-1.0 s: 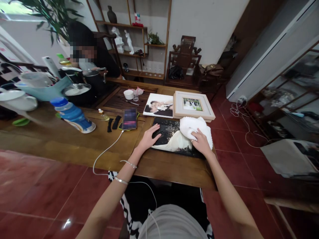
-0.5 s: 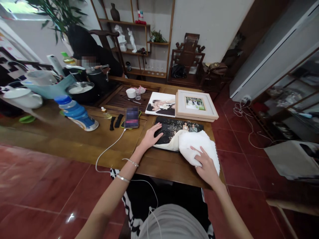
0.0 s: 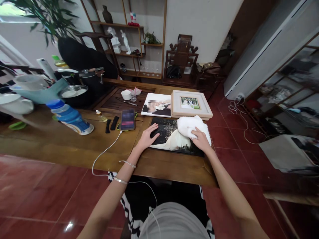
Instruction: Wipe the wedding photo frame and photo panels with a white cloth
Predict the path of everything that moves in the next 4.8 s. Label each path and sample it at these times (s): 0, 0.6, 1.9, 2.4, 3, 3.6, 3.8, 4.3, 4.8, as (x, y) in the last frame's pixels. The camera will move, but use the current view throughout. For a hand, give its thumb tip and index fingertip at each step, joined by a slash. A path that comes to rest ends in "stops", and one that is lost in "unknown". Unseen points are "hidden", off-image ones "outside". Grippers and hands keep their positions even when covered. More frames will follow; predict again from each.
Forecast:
white cloth: (193, 129) (197, 148) (194, 148) (193, 129) (193, 133) (179, 147) (193, 135) (174, 135) (193, 133)
right hand: (193, 139)/(192, 140) (197, 164)/(192, 163) (199, 167)/(193, 166) (189, 140)/(183, 137) (192, 144)/(190, 146) (180, 163)/(171, 160) (188, 145)/(183, 143) (171, 151)/(162, 146) (187, 142)/(180, 139)

